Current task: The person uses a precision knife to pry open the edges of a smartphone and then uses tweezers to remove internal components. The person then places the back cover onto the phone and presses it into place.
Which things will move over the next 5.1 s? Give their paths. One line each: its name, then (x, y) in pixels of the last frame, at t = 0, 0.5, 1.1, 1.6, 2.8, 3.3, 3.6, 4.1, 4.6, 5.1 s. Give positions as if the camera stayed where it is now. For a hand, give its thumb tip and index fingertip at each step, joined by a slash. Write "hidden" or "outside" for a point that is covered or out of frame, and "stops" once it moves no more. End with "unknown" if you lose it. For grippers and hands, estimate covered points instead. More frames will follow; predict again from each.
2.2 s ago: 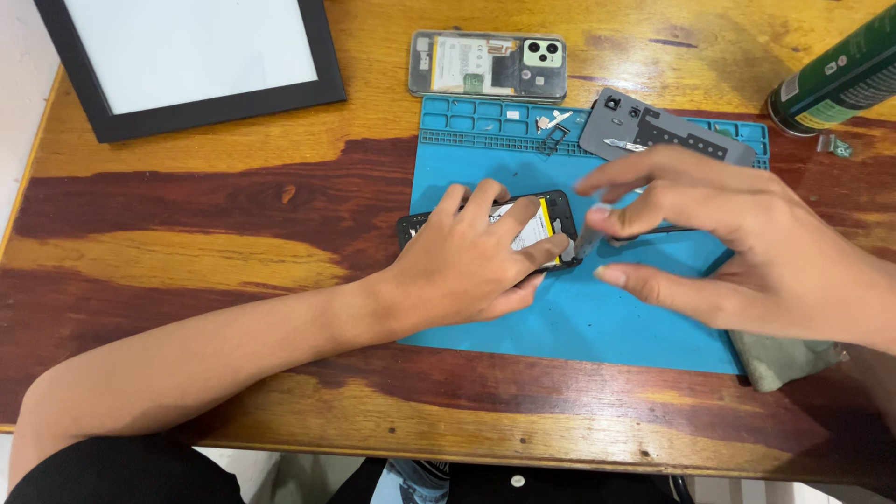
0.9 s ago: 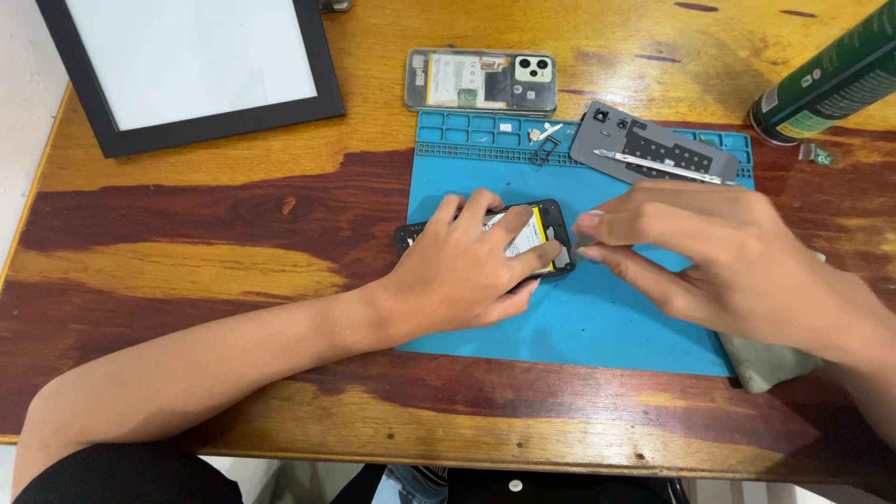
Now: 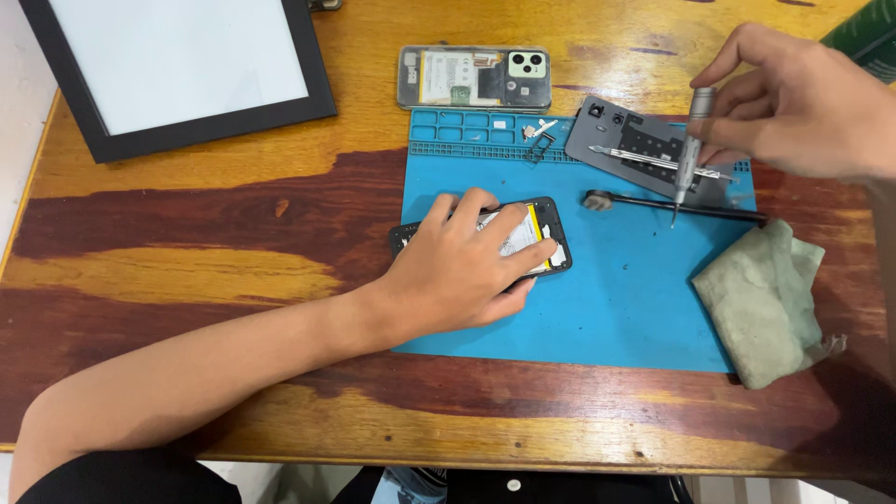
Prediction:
silver precision screwdriver: (690, 151) (680, 149) (675, 151) (623, 163) (580, 195) (582, 193) (581, 193) (579, 198) (576, 206) (569, 234)
left hand: (527, 282)/(547, 247) (527, 281)/(548, 246) (526, 281)/(546, 246) (526, 281)/(546, 244) (522, 289)/(525, 229) stops
right hand: (703, 124)/(707, 87) (691, 122)/(698, 90) (702, 120)/(694, 85) (643, 146)/(654, 91) (593, 187)/(604, 142) (594, 184)/(606, 138) (595, 185)/(608, 139) (593, 190)/(606, 142) (591, 209)/(603, 161) (603, 279)/(598, 222)

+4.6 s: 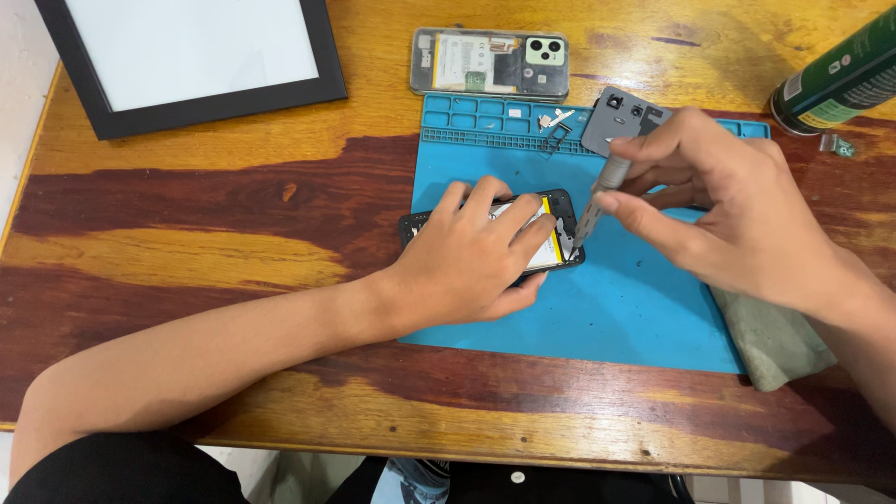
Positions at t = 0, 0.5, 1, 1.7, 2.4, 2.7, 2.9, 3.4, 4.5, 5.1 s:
silver precision screwdriver: (598, 200) (590, 229) (585, 240) (582, 227) (581, 236) (582, 231) (581, 230) (581, 226) (627, 133) (607, 116)
right hand: (614, 205)/(629, 155) (623, 276)/(622, 217) (620, 278)/(613, 232) (615, 282)/(605, 221) (611, 276)/(608, 235) (609, 271)/(605, 217) (608, 275)/(602, 226) (602, 268)/(599, 219) (636, 146)/(693, 109) (619, 125)/(677, 112)

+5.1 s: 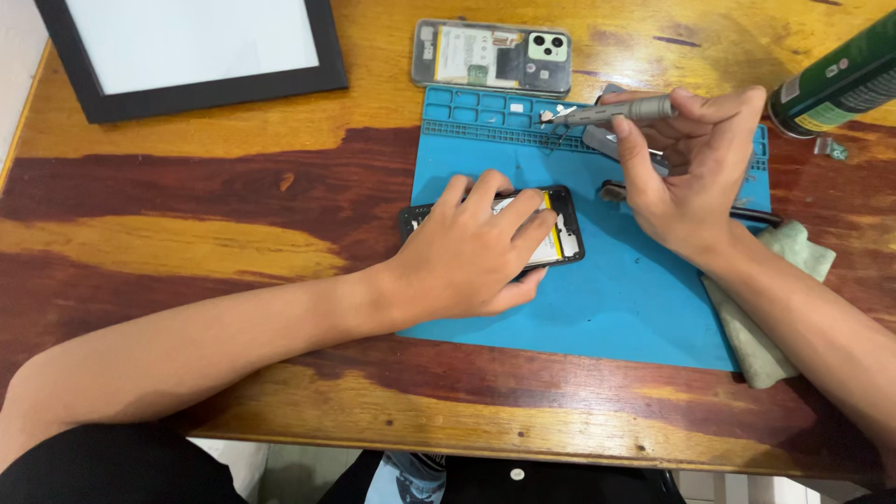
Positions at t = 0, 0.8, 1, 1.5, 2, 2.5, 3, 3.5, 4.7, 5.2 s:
silver precision screwdriver: (613, 112) (594, 125) (594, 125) (597, 123) (632, 112) (633, 122) (621, 132) (618, 134) (613, 141) (615, 142)
opened black smartphone with exposed battery: (491, 232) (493, 232) (493, 232) (493, 233) (493, 234) (484, 221) stops
left hand: (535, 279)/(540, 216) (538, 279)/(544, 215) (538, 279)/(546, 215) (539, 278)/(546, 217) (536, 278)/(542, 217) (533, 248)/(516, 186) stops
right hand: (624, 121)/(683, 109) (605, 136)/(653, 116) (606, 133)/(653, 115) (607, 132)/(658, 116) (645, 112)/(701, 86) (645, 120)/(692, 81) (630, 134)/(669, 93) (624, 135)/(665, 95) (624, 144)/(664, 104) (622, 146)/(665, 104)

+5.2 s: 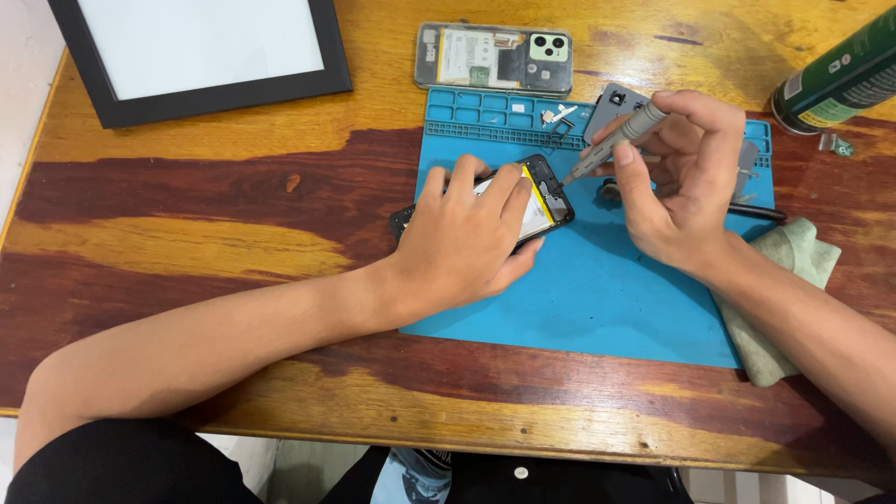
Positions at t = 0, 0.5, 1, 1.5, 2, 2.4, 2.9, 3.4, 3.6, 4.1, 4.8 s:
silver precision screwdriver: (612, 143) (608, 144) (601, 150) (588, 157) (586, 162) (585, 167) (587, 152) (595, 148) (602, 147) (593, 149) (623, 129)
left hand: (532, 248)/(515, 188) (534, 248)/(514, 189) (535, 249)/(514, 186) (533, 249)/(512, 187) (535, 249)/(514, 186) (536, 249)/(514, 190) (536, 249)/(512, 188) (535, 249)/(515, 189) (535, 249)/(515, 187) (534, 249)/(512, 190) (535, 248)/(542, 202)
right hand: (619, 146)/(660, 105) (615, 150)/(658, 110) (611, 166)/(644, 123) (590, 213)/(622, 140) (588, 195)/(618, 140) (575, 186)/(616, 145) (581, 183)/(621, 130) (575, 179)/(630, 124) (582, 166)/(636, 118) (590, 178)/(630, 122) (610, 143)/(674, 97)

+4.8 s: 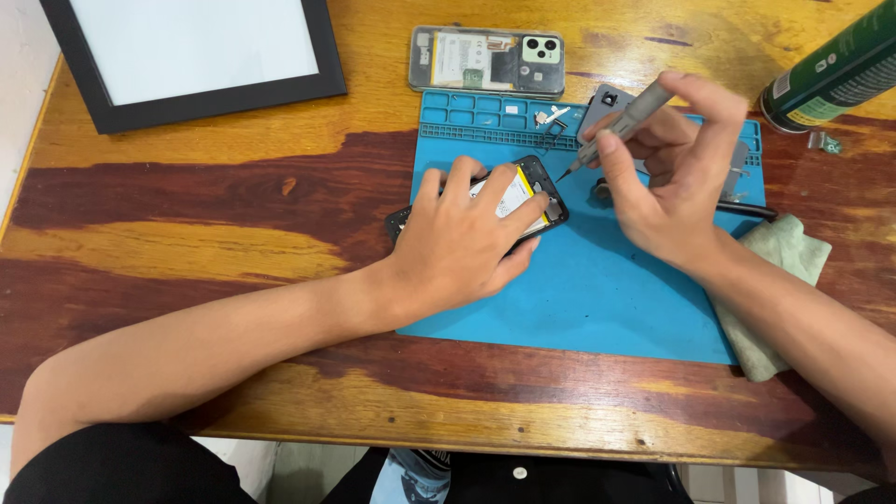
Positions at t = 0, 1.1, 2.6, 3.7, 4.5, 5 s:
silver precision screwdriver: (617, 127) (653, 93) (620, 129) (617, 132) (603, 145) (602, 145)
opened black smartphone with exposed battery: (477, 218) (479, 227) (492, 244) stops
left hand: (533, 247)/(539, 201) (524, 198)/(529, 179) (533, 224)/(521, 188) (546, 240)/(531, 198) (528, 300)/(518, 204) (528, 300)/(516, 205)
right hand: (605, 141)/(668, 95) (652, 89)/(710, 47) (611, 129)/(662, 83) (608, 131)/(658, 86) (592, 147)/(637, 96) (589, 147)/(632, 95)

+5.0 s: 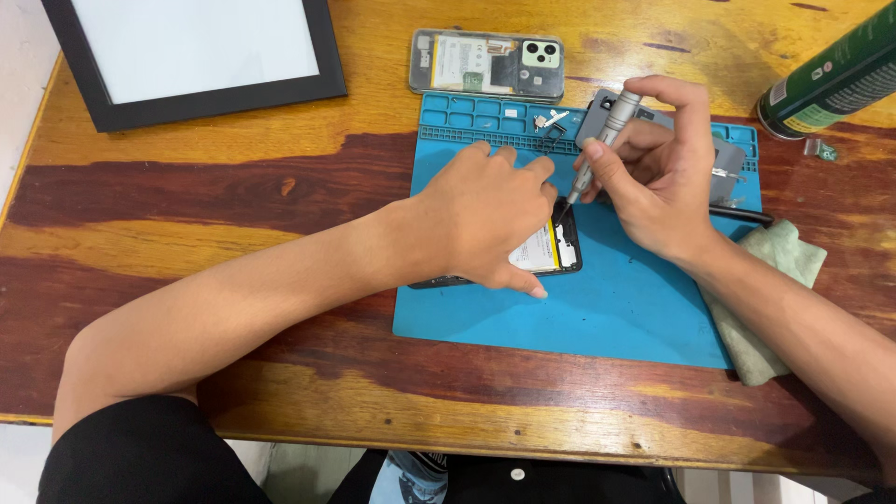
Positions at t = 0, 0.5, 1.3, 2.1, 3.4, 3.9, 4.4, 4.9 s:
silver precision screwdriver: (603, 146) (606, 145) (604, 157) (592, 173) (585, 170) (593, 169) stops
left hand: (529, 299)/(517, 205) (532, 299)/(516, 206) (530, 299)/(517, 208) (530, 297)/(521, 203) (531, 297)/(524, 203) (530, 296)/(519, 207) (482, 203)/(418, 158) (468, 257)/(453, 158)
right hand: (591, 147)/(633, 96) (594, 148)/(637, 99) (593, 162)/(640, 113) (601, 205)/(618, 134) (599, 223)/(619, 134) (606, 208)/(630, 130) (604, 217)/(630, 134) (604, 221)/(635, 138)

